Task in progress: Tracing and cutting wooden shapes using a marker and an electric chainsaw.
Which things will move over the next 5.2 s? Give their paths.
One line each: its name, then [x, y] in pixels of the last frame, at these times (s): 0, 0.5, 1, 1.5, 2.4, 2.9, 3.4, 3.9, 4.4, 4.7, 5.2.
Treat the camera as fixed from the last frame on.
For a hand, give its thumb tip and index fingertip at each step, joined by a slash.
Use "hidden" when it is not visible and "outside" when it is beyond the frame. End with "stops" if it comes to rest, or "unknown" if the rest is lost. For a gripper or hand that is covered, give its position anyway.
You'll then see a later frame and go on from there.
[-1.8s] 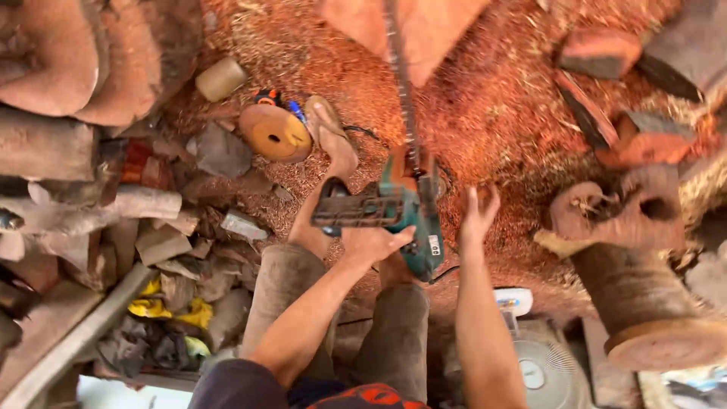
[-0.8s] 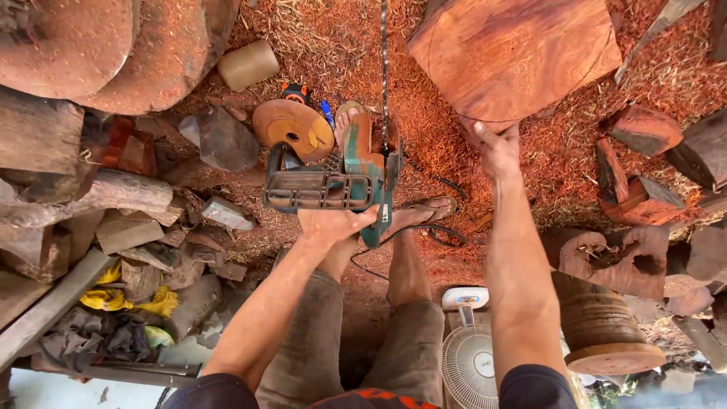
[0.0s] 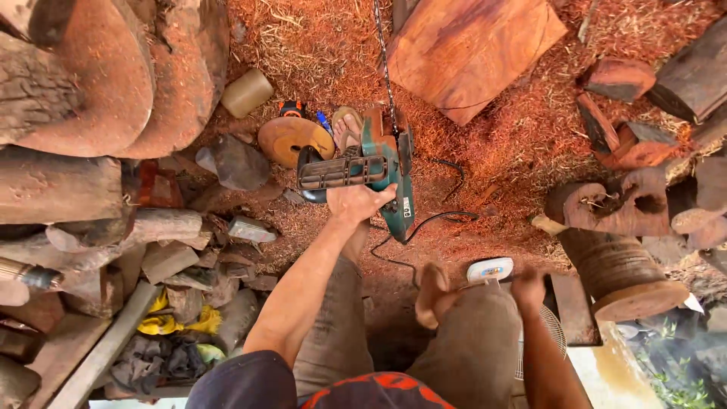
teal electric chainsaw: [384, 162] [385, 160] [380, 150] [378, 150] [377, 154] stops
left hand: [398, 190]/[371, 185] [394, 184]/[366, 191] [394, 179]/[373, 171] [391, 182]/[369, 177] [387, 183]/[370, 175] [380, 183]/[360, 171] [379, 187]/[360, 177] stops
right hand: [520, 236]/[527, 231] [473, 44]/[475, 45] [439, 90]/[445, 88] [465, 153]/[471, 145] [418, 209]/[429, 194] [370, 217]/[384, 200] [374, 239]/[386, 222] [372, 241]/[385, 225] stops

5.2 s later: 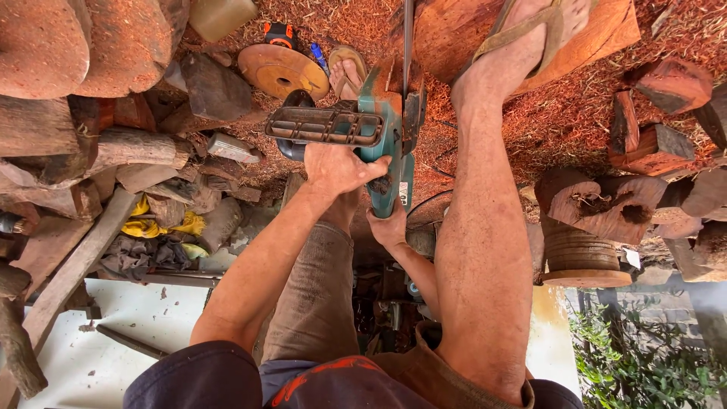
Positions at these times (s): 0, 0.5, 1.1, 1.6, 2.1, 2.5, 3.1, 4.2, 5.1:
teal electric chainsaw: [386, 114] [386, 115] [384, 113] [384, 114] [383, 113] [385, 114] [385, 117] [321, 115] [323, 120]
reddish wooden slab with traced outline: [505, 27] [505, 27] [505, 27] [505, 27] [505, 27] [505, 27] [505, 27] [505, 27] outside
left hand: [385, 162]/[366, 150] [385, 162]/[365, 155] [382, 159]/[359, 147] [380, 158]/[359, 145] [381, 156]/[359, 146] [383, 151]/[354, 161] [383, 150]/[361, 150] [337, 158]/[331, 155] [338, 159]/[329, 148]
right hand: [367, 208]/[382, 192] [366, 209]/[380, 196] [363, 211]/[378, 203] [363, 212]/[378, 205] [365, 211]/[379, 200] [365, 211]/[379, 199] [365, 209]/[380, 196] [438, 178]/[458, 153] outside

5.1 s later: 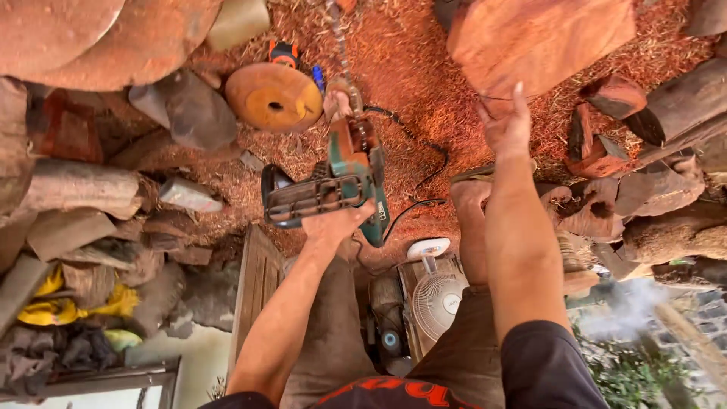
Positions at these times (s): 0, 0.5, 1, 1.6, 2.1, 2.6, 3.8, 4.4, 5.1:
teal electric chainsaw: [354, 168] [357, 154] [363, 160] [371, 164] [368, 162] [373, 156] stops
reddish wooden slab with traced outline: [540, 36] [549, 86] [532, 62] [514, 37] [493, 34] [468, 92] stops
left hand: [375, 201]/[356, 194] [378, 190]/[350, 212] [384, 195]/[360, 190] [387, 195]/[365, 189] [389, 194]/[363, 189] [392, 190]/[364, 197] [399, 176]/[377, 177] [397, 179]/[382, 175] [394, 182]/[376, 179]
right hand: [518, 81]/[509, 83] [579, 128]/[614, 120] unknown

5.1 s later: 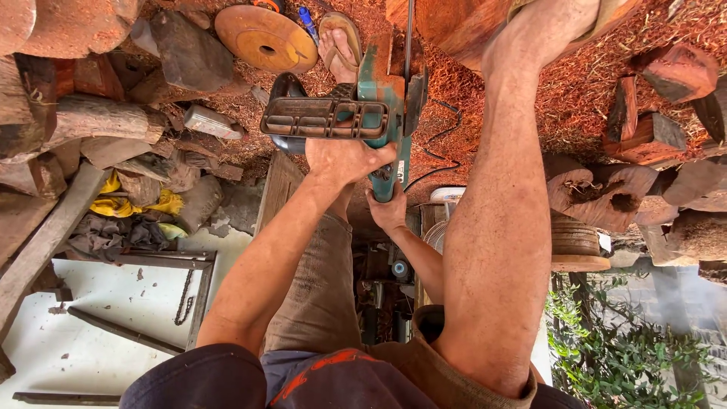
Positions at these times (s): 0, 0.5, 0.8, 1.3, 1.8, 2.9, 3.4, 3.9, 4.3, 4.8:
left hand: [393, 143]/[375, 135] [394, 146]/[372, 142] [393, 145]/[373, 138] [396, 143]/[367, 143] [395, 140]/[363, 141] [394, 137]/[356, 145] [393, 137]/[357, 145] [388, 135]/[359, 137] stops

